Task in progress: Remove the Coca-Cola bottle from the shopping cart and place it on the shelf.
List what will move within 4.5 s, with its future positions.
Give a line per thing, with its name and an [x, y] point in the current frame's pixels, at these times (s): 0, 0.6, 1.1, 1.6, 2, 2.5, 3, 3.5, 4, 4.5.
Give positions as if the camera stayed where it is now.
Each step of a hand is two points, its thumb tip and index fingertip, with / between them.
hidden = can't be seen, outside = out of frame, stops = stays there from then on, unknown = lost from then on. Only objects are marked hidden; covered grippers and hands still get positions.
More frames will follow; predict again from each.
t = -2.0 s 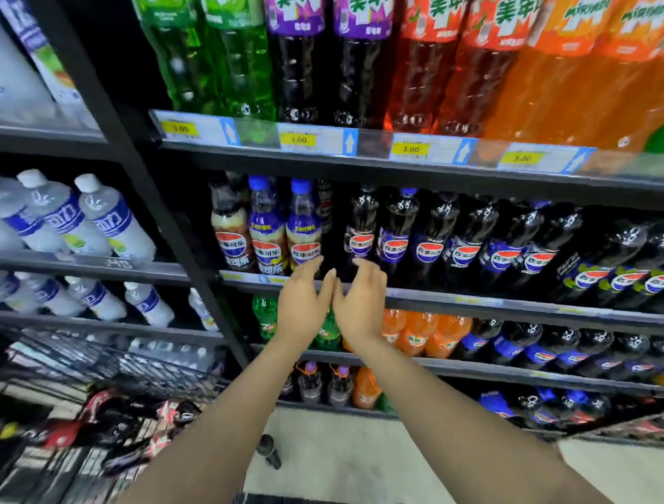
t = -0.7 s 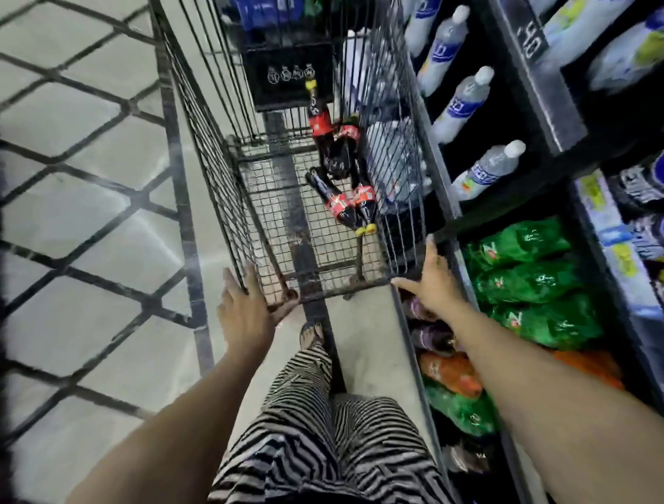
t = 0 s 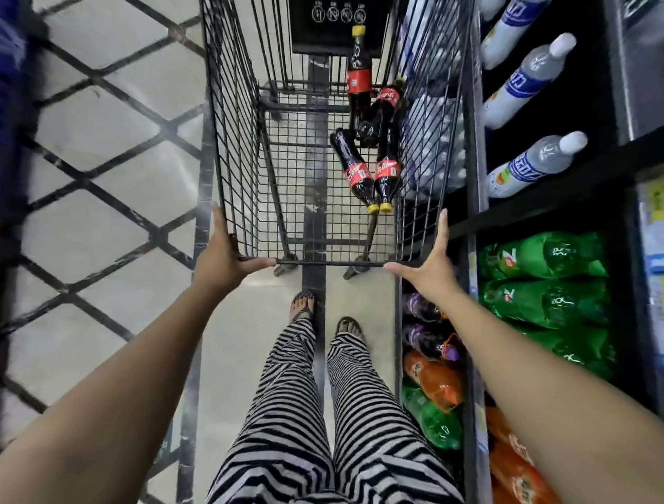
black wire shopping cart: [332, 140] [331, 208] [298, 295] [280, 404] outside outside outside outside outside outside
left hand: [278, 261]/[214, 201] [282, 345]/[221, 283] [249, 437]/[184, 377] outside/[158, 492] outside outside outside outside outside outside
right hand: [385, 264]/[448, 209] [396, 338]/[459, 281] [372, 427]/[436, 371] outside/[420, 486] outside outside outside outside outside outside

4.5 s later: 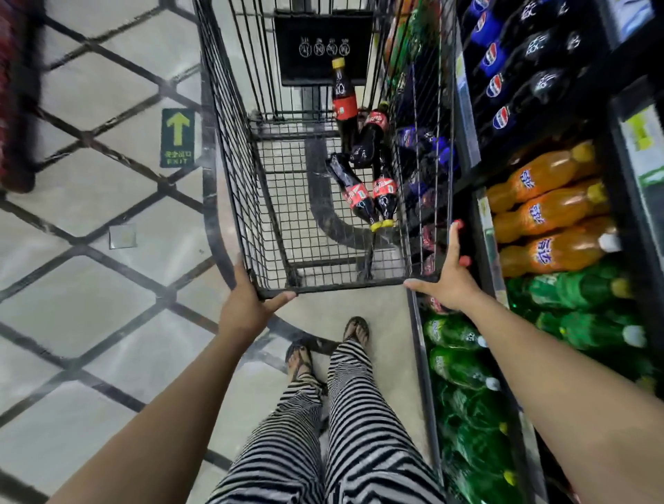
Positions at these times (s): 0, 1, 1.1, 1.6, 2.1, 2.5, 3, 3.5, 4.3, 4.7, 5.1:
black wire shopping cart: [332, 156] outside stops
yellow-capped Coca-Cola bottle: [354, 191] [354, 191] [354, 191] [356, 200] [333, 212] [320, 170] [373, 78] outside outside outside outside
yellow-capped Coca-Cola bottle: [385, 186] [385, 186] [385, 186] [387, 192] [384, 179] [398, 148] [445, 63] outside hidden outside outside
left hand: [294, 292]/[242, 250] [355, 246]/[326, 201] [356, 240]/[334, 197] [356, 221]/[363, 189] [329, 227]/[329, 204] [329, 185]/[311, 184] [381, 84]/[365, 89] outside outside outside outside
right hand: [404, 283]/[457, 223] [381, 226]/[405, 207] [381, 221]/[406, 212] [381, 219]/[402, 225] [380, 215]/[390, 214] [408, 153]/[414, 171] [457, 71]/[481, 87] outside unknown

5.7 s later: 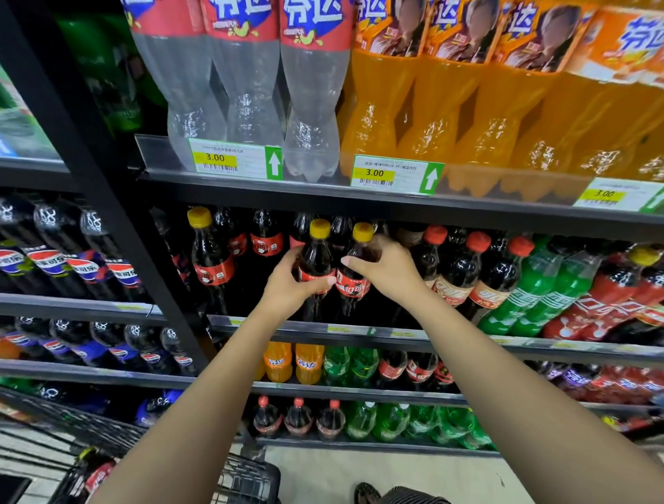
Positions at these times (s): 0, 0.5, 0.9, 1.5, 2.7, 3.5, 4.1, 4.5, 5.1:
yellow-capped Coca-Cola bottle: [315, 270] [334, 272] [342, 269] [343, 270] hidden hidden hidden hidden hidden
yellow-capped Coca-Cola bottle: [354, 274] [370, 276] [379, 275] [379, 276] hidden hidden hidden hidden hidden
yellow-capped Coca-Cola bottle: [99, 476] [99, 476] [99, 476] [99, 476] [99, 476] [96, 490] [99, 489] [101, 494] [102, 495]
left hand: [337, 277]/[312, 247] [355, 267]/[331, 246] [358, 266]/[332, 242] [356, 274]/[326, 256] outside outside outside outside outside
right hand: [341, 256]/[359, 246] [362, 254]/[381, 253] [372, 243]/[384, 230] [370, 252]/[388, 220] outside outside/[132, 473] outside/[135, 477] outside/[138, 486] outside/[139, 490]

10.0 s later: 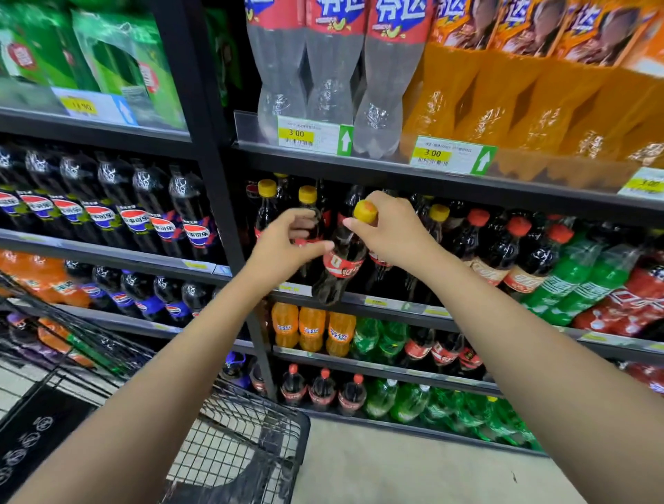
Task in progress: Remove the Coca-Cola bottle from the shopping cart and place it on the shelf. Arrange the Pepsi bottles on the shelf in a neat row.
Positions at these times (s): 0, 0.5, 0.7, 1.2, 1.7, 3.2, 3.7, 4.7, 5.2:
black wire shopping cart: [140, 426] [140, 426] [140, 426] [140, 426] [140, 426] [140, 426] outside outside outside
yellow-capped Coca-Cola bottle: [343, 260] [346, 241] [344, 249] [345, 244] [345, 243] hidden hidden hidden hidden
left hand: [333, 245]/[317, 215] [321, 205]/[313, 177] [316, 203]/[313, 186] [318, 201]/[315, 184] [319, 199]/[314, 187] outside outside outside outside
right hand: [344, 216]/[364, 219] [345, 213]/[364, 216] [338, 221]/[357, 221] [339, 201]/[356, 199] [336, 205]/[356, 206] [310, 444]/[304, 391] [286, 466]/[263, 398] [116, 438]/[103, 371] outside

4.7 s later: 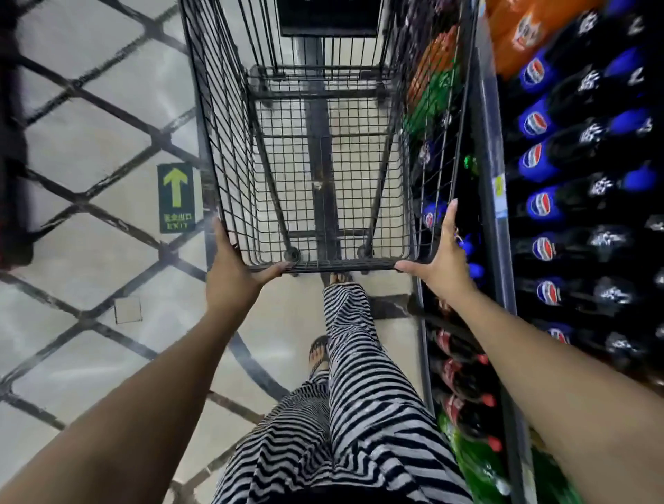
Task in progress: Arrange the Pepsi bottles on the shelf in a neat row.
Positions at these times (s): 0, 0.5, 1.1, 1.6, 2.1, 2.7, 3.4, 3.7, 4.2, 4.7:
black wire shopping cart: [327, 135] outside outside outside outside outside outside outside hidden hidden
left hand: [290, 262]/[217, 213] [281, 98]/[212, 45] outside outside outside outside [403, 101]/[431, 83] [415, 130]/[441, 110] [435, 130]/[461, 106] [434, 137]/[466, 113]
right hand: [393, 263]/[456, 202] [384, 98]/[444, 32] outside outside outside outside/[445, 22] [410, 116]/[438, 140] [417, 136]/[442, 162] [426, 142]/[447, 164] [426, 143]/[447, 165]

